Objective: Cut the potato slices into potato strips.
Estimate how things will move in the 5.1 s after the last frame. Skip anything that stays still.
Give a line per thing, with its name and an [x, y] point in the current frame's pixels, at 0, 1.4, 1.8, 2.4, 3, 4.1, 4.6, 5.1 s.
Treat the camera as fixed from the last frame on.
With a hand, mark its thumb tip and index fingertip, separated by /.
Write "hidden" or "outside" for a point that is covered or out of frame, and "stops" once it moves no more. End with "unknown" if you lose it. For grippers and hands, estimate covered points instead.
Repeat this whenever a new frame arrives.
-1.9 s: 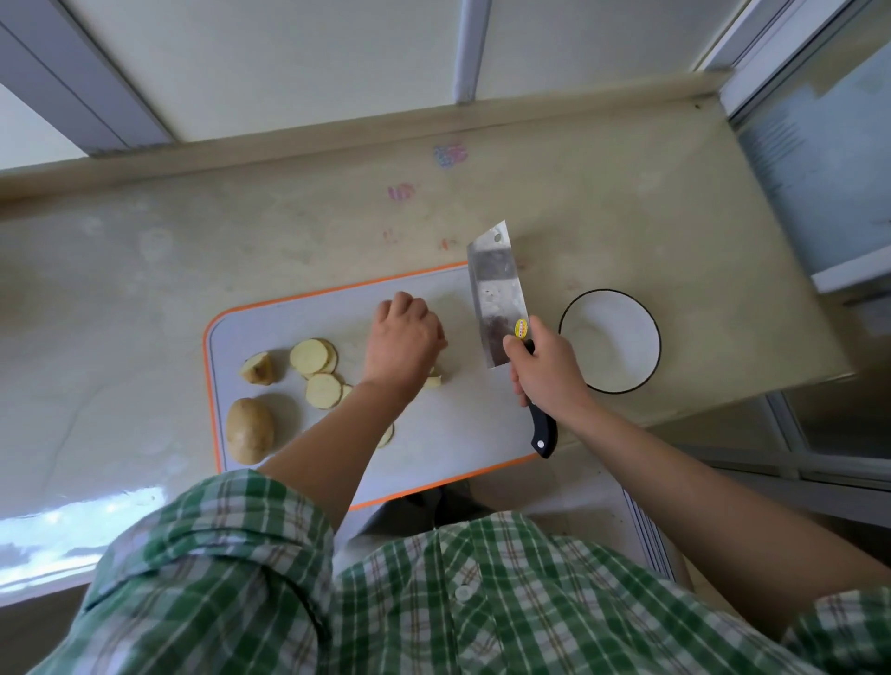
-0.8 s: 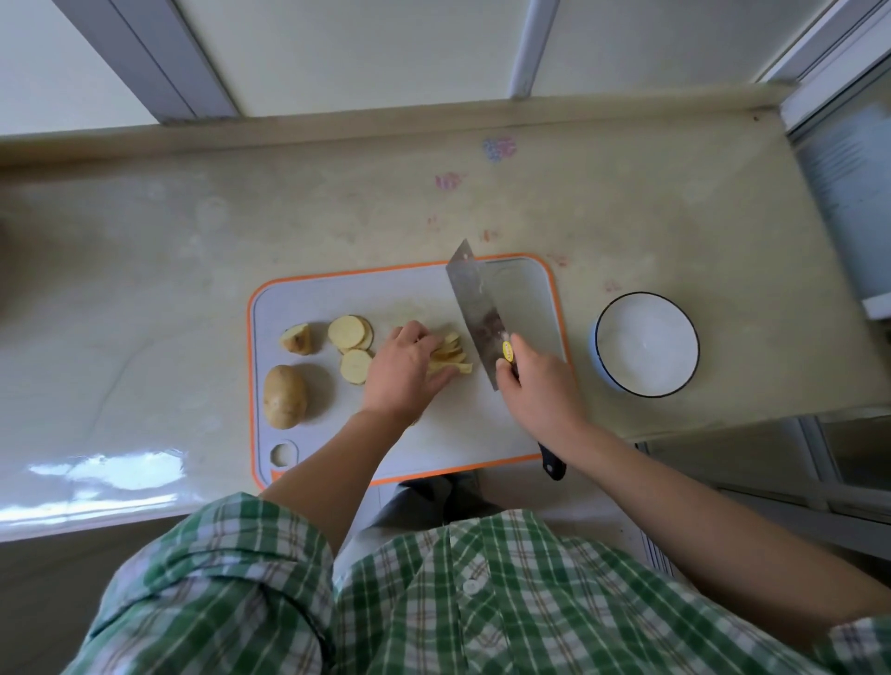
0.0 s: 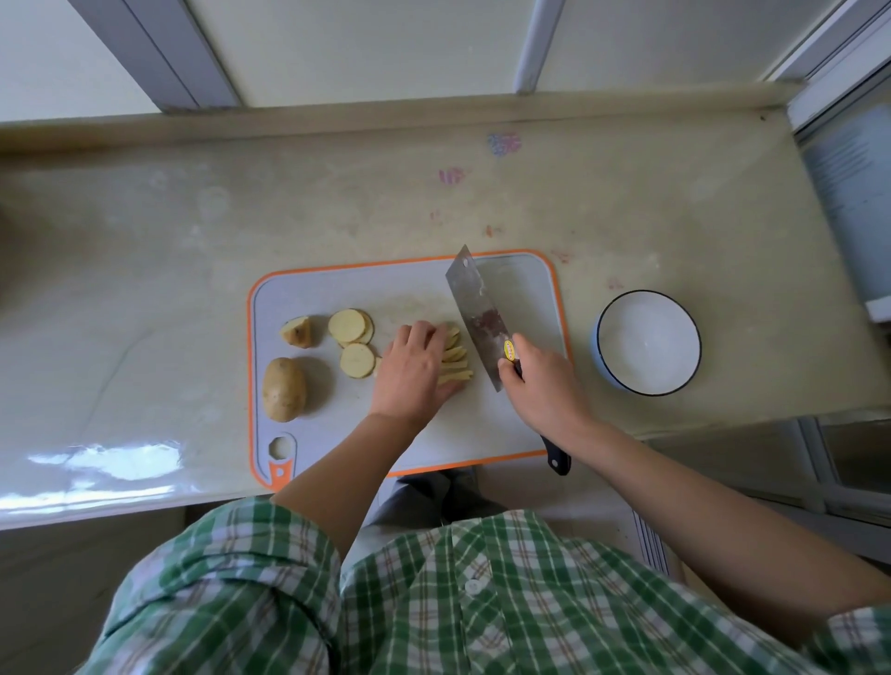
cleaver with black handle: [486, 333] [462, 339] [466, 333] [453, 339] stops
left hand: [459, 383]/[441, 332] [436, 376]/[440, 366] [439, 371]/[442, 364] [434, 373]/[438, 360] [437, 390]/[426, 355] [437, 386]/[420, 361] [435, 389]/[420, 364] [429, 386]/[415, 360]
right hand: [505, 354]/[517, 363] [475, 371]/[478, 370] [480, 364]/[484, 357] [470, 370]/[474, 364] [469, 365]/[473, 357] [464, 370]/[468, 347] [457, 372]/[460, 361] [462, 365]/[470, 348]

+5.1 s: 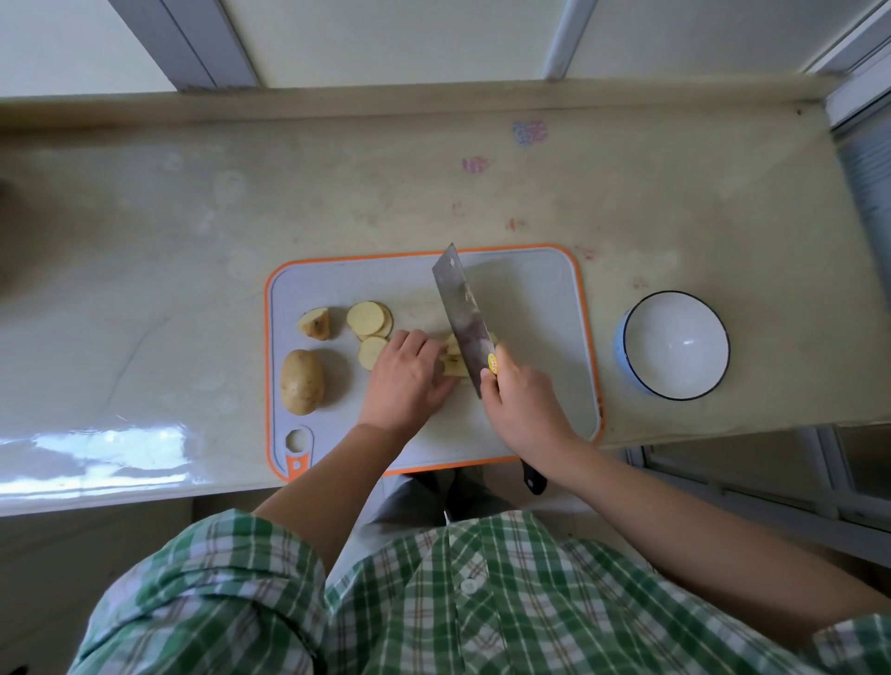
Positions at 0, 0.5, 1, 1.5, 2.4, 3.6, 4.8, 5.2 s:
cleaver with black handle: [472, 335] [461, 337] [461, 331] [450, 335] [579, 294] [565, 299] [541, 330] [543, 330]
bunch of potato strips: [452, 358] [451, 359] [448, 360] [446, 359] [497, 356] [475, 294] [461, 333] [472, 356]
left hand: [447, 382]/[435, 355] [442, 380]/[436, 372] [439, 382]/[428, 368] [437, 380]/[425, 373] [462, 366]/[480, 357] [470, 302]/[476, 312] [450, 339]/[444, 340] [462, 370]/[446, 333]
right hand: [484, 363]/[492, 346] [475, 370]/[478, 360] [475, 362]/[480, 339] [464, 370]/[468, 359] [580, 323]/[587, 334] [568, 327]/[577, 340] [549, 354]/[557, 367] [549, 352]/[555, 367]

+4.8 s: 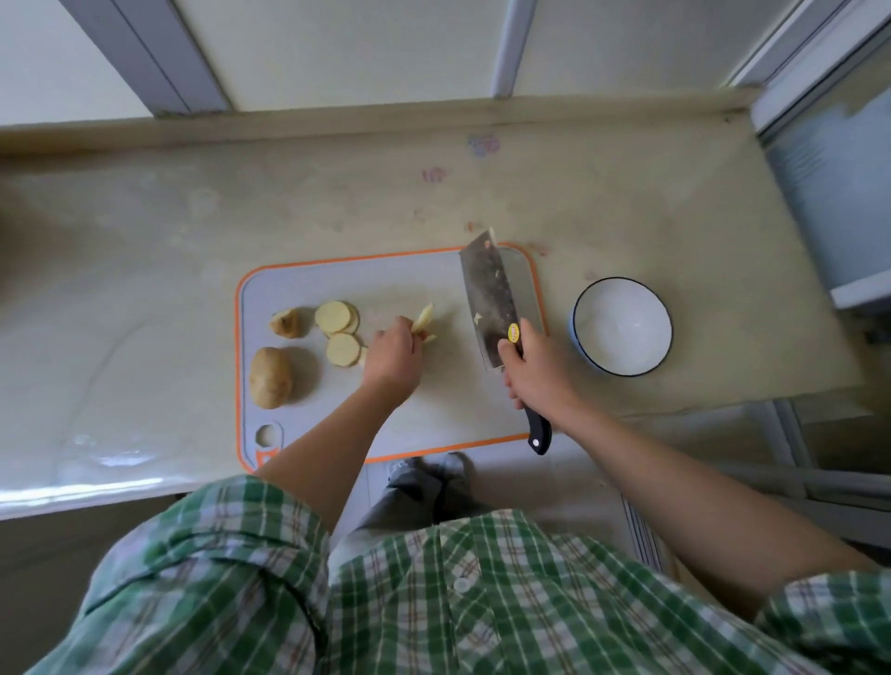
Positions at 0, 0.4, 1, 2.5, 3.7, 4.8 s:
cleaver with black handle: [496, 317] [497, 317] [494, 314] [496, 316] [474, 312] [460, 317]
bunch of potato strips: [422, 324] [433, 345] [447, 343] [444, 332] [434, 342] [443, 337]
left hand: [413, 332]/[409, 334] [426, 361]/[410, 327] [429, 337]/[425, 335] [433, 336]/[427, 325] [346, 316]/[347, 314] [429, 366]/[426, 357]
right hand: [505, 339]/[513, 351] [505, 337]/[510, 350] [503, 338]/[511, 350] [504, 337]/[513, 350] [484, 331]/[495, 343] [478, 339]/[480, 332]

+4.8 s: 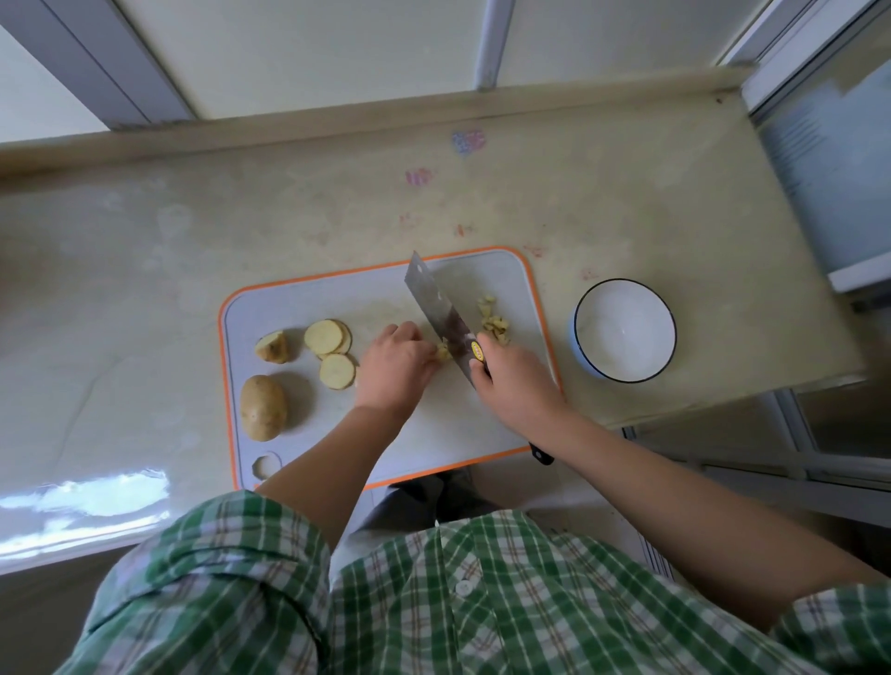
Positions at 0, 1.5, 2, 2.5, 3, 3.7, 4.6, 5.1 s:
cleaver with black handle: [457, 331] [440, 317] [436, 332] [437, 328] [429, 328] [421, 324] [414, 322] [409, 324]
bunch of potato strips: [440, 352] [429, 356] [428, 356] [428, 359] [426, 357] [422, 359] [418, 361] [413, 363]
left hand: [428, 382]/[424, 373] [427, 367]/[420, 359] [425, 371]/[419, 370] [421, 380]/[410, 371] [423, 374]/[415, 369] [415, 371]/[410, 370] [410, 381]/[402, 376] [404, 385]/[398, 375]
right hand: [477, 354]/[478, 345] [459, 347]/[462, 346] [456, 364]/[459, 363] [458, 353]/[462, 357] [448, 360]/[453, 353] [441, 359]/[448, 352] [434, 356]/[439, 353] [427, 356]/[432, 353]

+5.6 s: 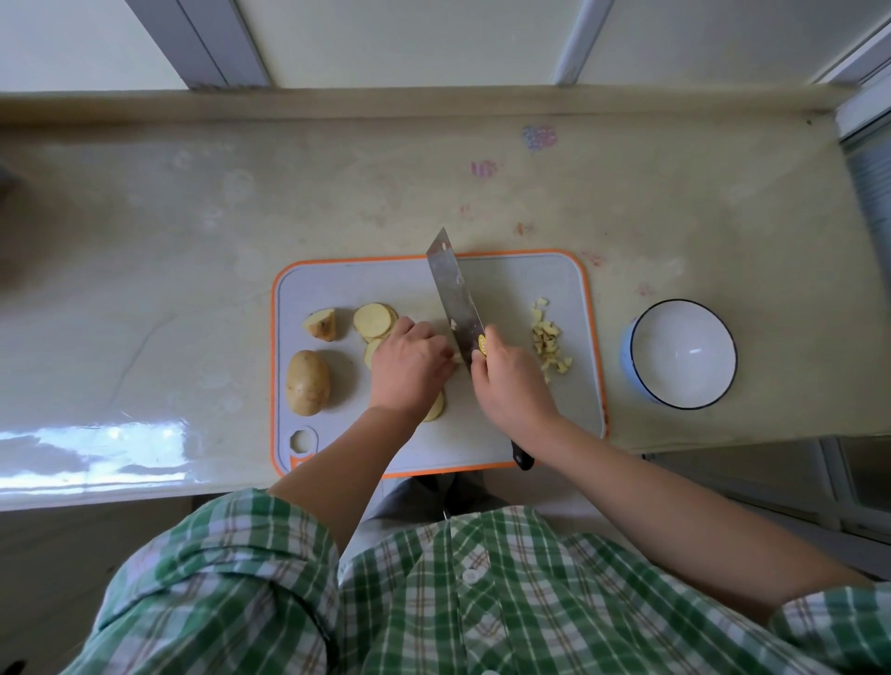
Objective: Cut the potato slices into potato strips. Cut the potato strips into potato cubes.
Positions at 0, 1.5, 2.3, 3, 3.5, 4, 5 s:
cleaver with black handle: [462, 312] [529, 337] [544, 359] [522, 338] [507, 346] [499, 349] [482, 358]
pile of potato cubes: [547, 342] [547, 342] [547, 342] [547, 342] [556, 335] [540, 331] [541, 319]
left hand: [444, 378]/[439, 367] [439, 374]/[432, 370] [442, 402]/[426, 376] [540, 348]/[536, 368] [492, 349]/[503, 360] [485, 353]/[499, 363] [459, 354]/[469, 367]
right hand: [476, 347]/[482, 348] [540, 359]/[550, 367] [555, 381]/[562, 391] [549, 400]/[543, 365] [550, 367]/[531, 330] [521, 353]/[511, 318] [508, 326]/[512, 297]

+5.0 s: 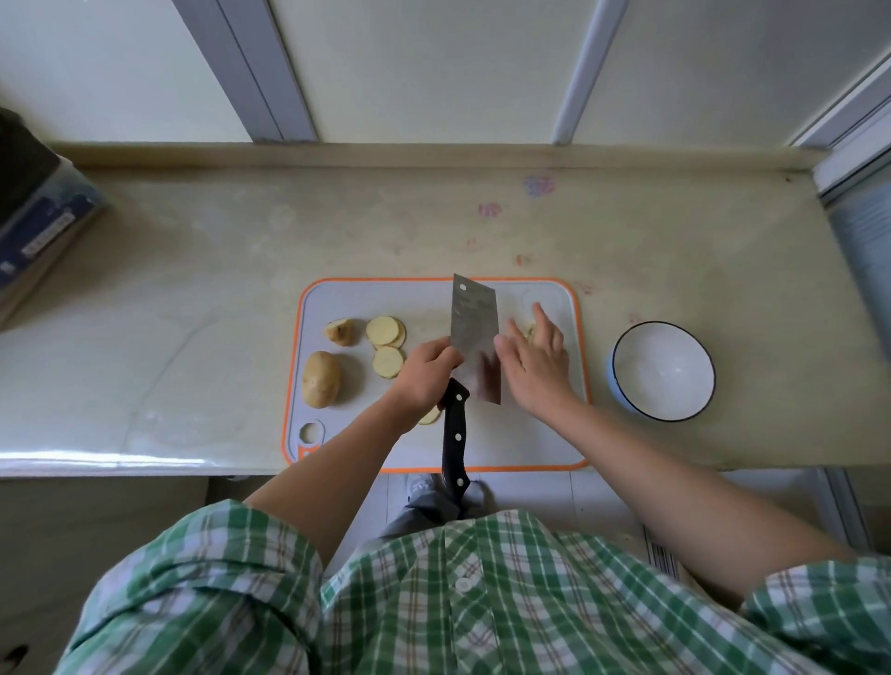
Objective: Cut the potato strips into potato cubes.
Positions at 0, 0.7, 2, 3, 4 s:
cleaver with black handle: [473, 359] [427, 356] [454, 347] [489, 344] [500, 326]
stack of round potato slices: [386, 331] [386, 331] [386, 331] [393, 332] [413, 350]
left hand: [454, 356]/[461, 366] [414, 356]/[411, 367] [442, 349]/[445, 363] [385, 339]/[394, 308] [422, 332]/[409, 337]
right hand: [501, 337]/[507, 314] [477, 369]/[485, 325] [506, 367]/[504, 358] [508, 364]/[521, 378] [516, 349]/[526, 367]

